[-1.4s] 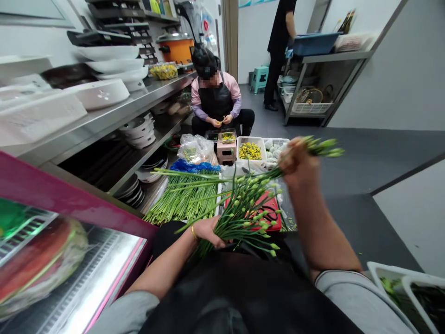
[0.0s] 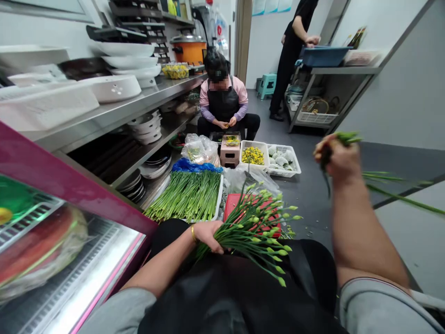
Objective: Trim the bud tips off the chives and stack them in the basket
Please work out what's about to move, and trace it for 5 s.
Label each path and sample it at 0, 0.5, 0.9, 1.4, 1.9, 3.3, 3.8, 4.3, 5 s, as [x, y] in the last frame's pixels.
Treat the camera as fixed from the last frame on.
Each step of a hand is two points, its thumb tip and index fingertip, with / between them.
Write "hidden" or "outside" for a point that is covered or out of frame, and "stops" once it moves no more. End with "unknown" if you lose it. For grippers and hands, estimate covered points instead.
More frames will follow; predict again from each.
large bunch of green chives: [238, 232] [235, 231] [197, 191] [204, 188] [207, 195] [218, 198] [237, 201] [238, 206] [234, 202]
small handful of green chives: [334, 153] [286, 165] [278, 175] [268, 187] [259, 207] hidden hidden hidden hidden
left hand: [220, 261]/[228, 251] [220, 257]/[228, 246] [207, 193]/[205, 192] [214, 193]/[210, 189] [217, 196]/[220, 192] [230, 209]/[227, 208] [250, 217]/[246, 212] [233, 227]/[245, 223] [241, 220]/[239, 215]
right hand: [325, 132]/[327, 143] [291, 132]/[287, 143] unknown

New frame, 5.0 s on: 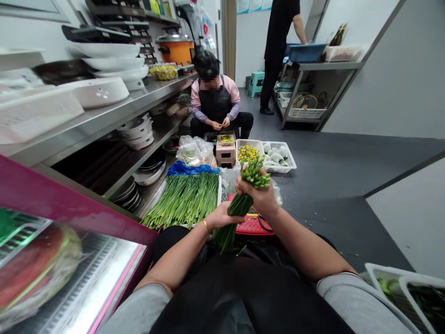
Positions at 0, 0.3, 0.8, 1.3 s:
large bunch of green chives: [239, 204] [238, 200] [231, 176] [230, 196]
left hand: [247, 222]/[244, 217] [242, 225]/[246, 217] [235, 205]/[247, 190] [240, 218]/[235, 213]
right hand: [238, 183]/[243, 174] [241, 174]/[240, 163] [205, 157]/[208, 142] [248, 185]/[234, 143]

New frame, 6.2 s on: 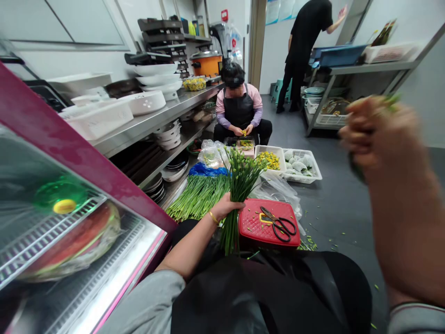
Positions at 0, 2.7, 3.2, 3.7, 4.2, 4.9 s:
large bunch of green chives: [237, 197] [225, 190] [230, 191] [236, 198] [255, 198] [252, 191]
left hand: [247, 206]/[244, 203] [233, 190]/[233, 187] [236, 197]/[239, 193] [239, 209]/[257, 203] [265, 206]/[263, 204] [244, 197]/[259, 203]
right hand: [314, 119]/[314, 130] [325, 112]/[311, 123] [236, 159]/[247, 166] [243, 154]/[251, 161] unknown

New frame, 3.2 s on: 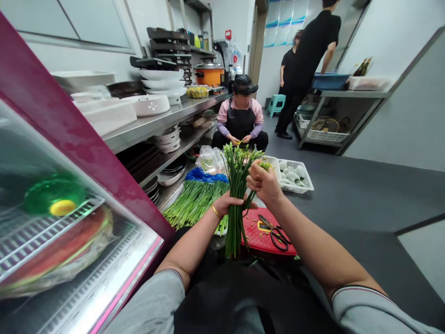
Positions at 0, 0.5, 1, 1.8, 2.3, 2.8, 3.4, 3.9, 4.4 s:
large bunch of green chives: [236, 198] [243, 205] [260, 206] [258, 198] [257, 197] [182, 152] [228, 240] [237, 231] [243, 233]
black-handled scissors: [275, 234] [275, 234] [275, 234] [275, 234] [275, 234] [276, 232] [275, 234] [297, 244] hidden
left hand: [243, 203]/[244, 200] [246, 216]/[262, 210] [270, 213]/[267, 212] [251, 203]/[264, 210] [268, 206]/[266, 203] [159, 134]/[183, 137] [245, 240]/[241, 236] [249, 232]/[247, 234] [254, 229]/[253, 242]

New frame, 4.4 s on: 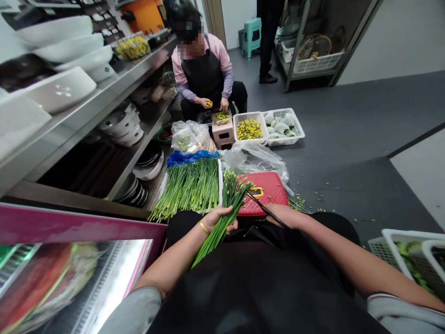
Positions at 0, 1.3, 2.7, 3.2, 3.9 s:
large bunch of green chives: [224, 215] [230, 215] [233, 222] stops
left hand: [233, 208]/[236, 220] [242, 220]/[234, 222] [242, 232]/[236, 233] [242, 227]/[235, 227] [236, 229]/[234, 227]

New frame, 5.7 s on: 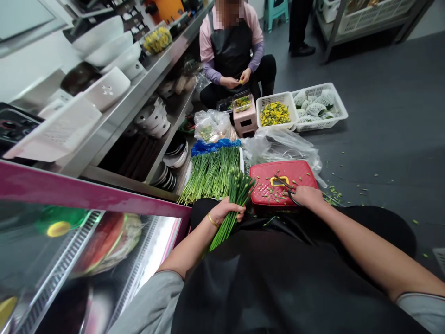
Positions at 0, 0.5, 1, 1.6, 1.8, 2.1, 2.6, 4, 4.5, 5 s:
large bunch of green chives: [232, 204] [238, 203] [239, 198] [244, 199] [244, 200] [244, 201] [244, 202] [231, 209] [250, 203] [247, 204]
black-handled scissors: [287, 189] [277, 205] [287, 210] [282, 209] [288, 212] [282, 210] [281, 212] [295, 181] [315, 184] hidden
left hand: [244, 210]/[245, 207] [253, 206]/[247, 200] [241, 204]/[239, 195] [244, 205]/[243, 197] [243, 205]/[242, 198] [245, 206]/[244, 199] [245, 207]/[244, 200] [243, 210]/[240, 209] [264, 219]/[257, 210] [260, 217]/[252, 214]
right hand: [282, 189]/[296, 193] [276, 208]/[284, 207] [280, 211]/[287, 210] [282, 214]/[295, 212] [288, 219]/[301, 217] [279, 216]/[292, 213] [277, 213]/[291, 212] [296, 185]/[303, 182] [265, 185]/[262, 174] [272, 183]/[272, 177]

